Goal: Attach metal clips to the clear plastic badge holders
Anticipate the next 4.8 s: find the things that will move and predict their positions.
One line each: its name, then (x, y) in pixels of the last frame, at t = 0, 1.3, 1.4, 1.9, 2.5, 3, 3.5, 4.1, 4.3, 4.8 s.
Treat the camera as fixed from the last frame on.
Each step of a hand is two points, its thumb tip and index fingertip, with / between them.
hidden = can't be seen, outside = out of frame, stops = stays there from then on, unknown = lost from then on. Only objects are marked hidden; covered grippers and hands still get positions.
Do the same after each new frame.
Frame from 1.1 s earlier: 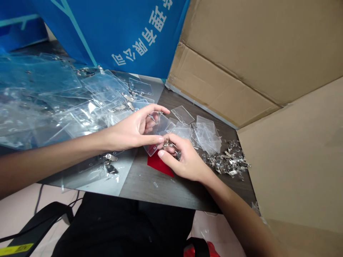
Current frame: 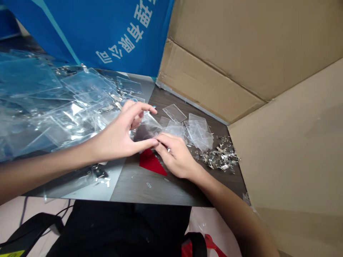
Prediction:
clear plastic badge holder: hidden hidden hidden hidden (174, 129) (176, 124) (151, 129) (151, 129) (149, 132) (145, 129)
left hand: (158, 140)/(156, 115) (132, 86)/(119, 69) (136, 91)/(127, 77) (149, 131)/(157, 127) (148, 124)/(149, 117) (154, 124)/(156, 116) (158, 125)/(155, 110) (156, 127)/(156, 114) (159, 136)/(158, 115) (153, 130)/(146, 112)

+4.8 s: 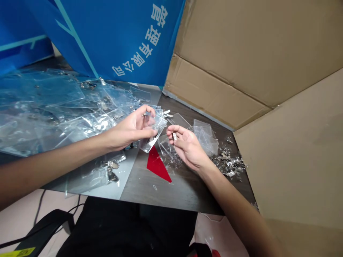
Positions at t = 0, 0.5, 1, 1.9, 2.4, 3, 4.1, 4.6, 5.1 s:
clear plastic badge holder: (153, 133) (152, 135) (155, 139) (155, 140) (155, 140) (156, 139) (152, 139) (153, 137) (153, 136)
metal badge clip: (175, 136) (173, 134) (170, 137) (166, 135) (165, 140) (166, 137) (167, 140) (166, 143) (168, 146)
left hand: (160, 134)/(154, 118) (155, 134)/(167, 120) (161, 137)/(162, 126) (161, 136)/(157, 126) (160, 136)/(157, 126) (163, 136)/(158, 127) (161, 142)/(163, 123) (164, 144)/(163, 124) unknown
right hand: (170, 143)/(167, 129) (169, 131)/(167, 128) (163, 141)/(164, 131) (167, 134)/(168, 135) (159, 139)/(163, 141) (163, 135)/(166, 137) (156, 145)/(164, 137) (153, 150)/(162, 140) (154, 150)/(160, 143)

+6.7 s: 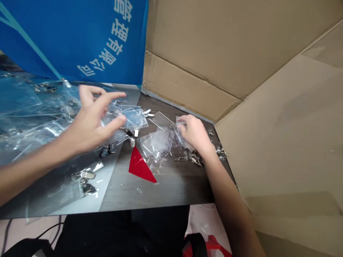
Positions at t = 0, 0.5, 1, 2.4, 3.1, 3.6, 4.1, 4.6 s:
clear plastic badge holder: hidden hidden hidden (157, 145) (157, 145) (158, 144) (150, 134) (136, 135)
clear plastic badge holder: (162, 121) (162, 121) (162, 121) (159, 124) (157, 128) (154, 130) stops
left hand: (126, 117)/(126, 96) (100, 94)/(85, 59) (124, 116)/(131, 106) (138, 133)/(139, 130) (141, 139)/(145, 135) (142, 145)/(149, 139) (145, 146)/(152, 140) (143, 135)/(143, 137)
right hand: (180, 128)/(175, 123) (199, 129)/(203, 126) (181, 124)/(173, 122) (158, 130)/(162, 130) (156, 134)/(167, 126) (167, 145)/(171, 132) (162, 121)/(169, 125) (151, 130)/(157, 132)

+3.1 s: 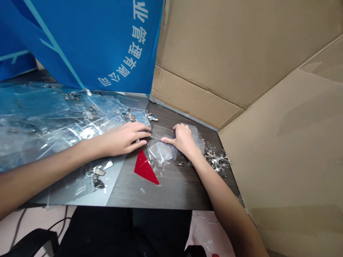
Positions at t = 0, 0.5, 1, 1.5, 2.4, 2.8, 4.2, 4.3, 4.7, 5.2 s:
clear plastic badge holder: (162, 150) (162, 148) (156, 137) (144, 137) (146, 140) (140, 137) (132, 145) stops
metal badge clip: hidden hidden hidden hidden (170, 140) (163, 143) (147, 143) (144, 147) (144, 147) (145, 151)
left hand: (147, 142)/(151, 139) (147, 148)/(154, 143) (151, 149)/(157, 144) (149, 138)/(149, 140) (148, 136)/(153, 137) (150, 142)/(146, 124) (140, 141)/(149, 133) (140, 141)/(148, 135) (143, 142)/(148, 135) (142, 142)/(148, 132)
right hand: (161, 138)/(172, 132) (171, 149)/(175, 137) (167, 127)/(173, 130) (157, 134)/(162, 136) (155, 138)/(157, 131) (148, 141)/(151, 145) (143, 142)/(150, 148) (140, 145)/(148, 151) (136, 151)/(145, 152) (138, 155)/(143, 154)

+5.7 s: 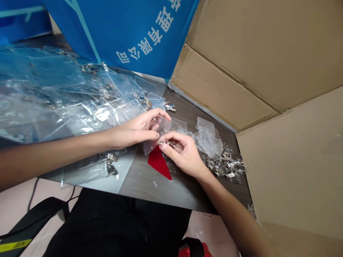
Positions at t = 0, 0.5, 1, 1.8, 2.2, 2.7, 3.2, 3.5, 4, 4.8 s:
clear plastic badge holder: (177, 126) (177, 126) (177, 126) (177, 126) (177, 126) (176, 125) (180, 131) (175, 130) (169, 137) (167, 133)
left hand: (161, 136)/(170, 123) (167, 139)/(172, 119) (165, 141)/(172, 119) (151, 91)/(152, 65) (134, 77)/(130, 71) (160, 129)/(165, 128) (165, 130)/(171, 126) (169, 124)/(167, 125) (169, 143)/(176, 122) (171, 139)/(178, 124)
right hand: (158, 145)/(159, 145) (158, 147)/(159, 143) (163, 141)/(161, 145) (220, 144)/(222, 142) (230, 146)/(226, 141) (186, 129)/(182, 123) (184, 128)/(182, 131) (182, 130)/(173, 129) (169, 139)/(162, 140) (168, 136)/(163, 144)

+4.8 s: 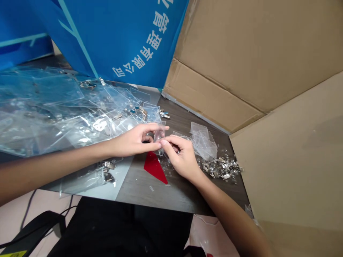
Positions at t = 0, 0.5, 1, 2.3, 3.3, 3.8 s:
clear plastic badge holder: (159, 139) (157, 137) (155, 135) (151, 141) (154, 140) (157, 142)
metal badge clip: hidden (166, 153) (164, 142) (160, 145) (162, 142) (169, 143)
left hand: (165, 145)/(172, 131) (159, 139)/(163, 142) (158, 137)/(165, 133) (152, 139)/(149, 132) (158, 139)/(150, 133) (162, 148)/(162, 135)
right hand: (161, 142)/(158, 149) (165, 143)/(161, 138) (160, 139)/(161, 139) (156, 149)/(157, 147) (155, 148)/(160, 140) (156, 148)/(167, 141)

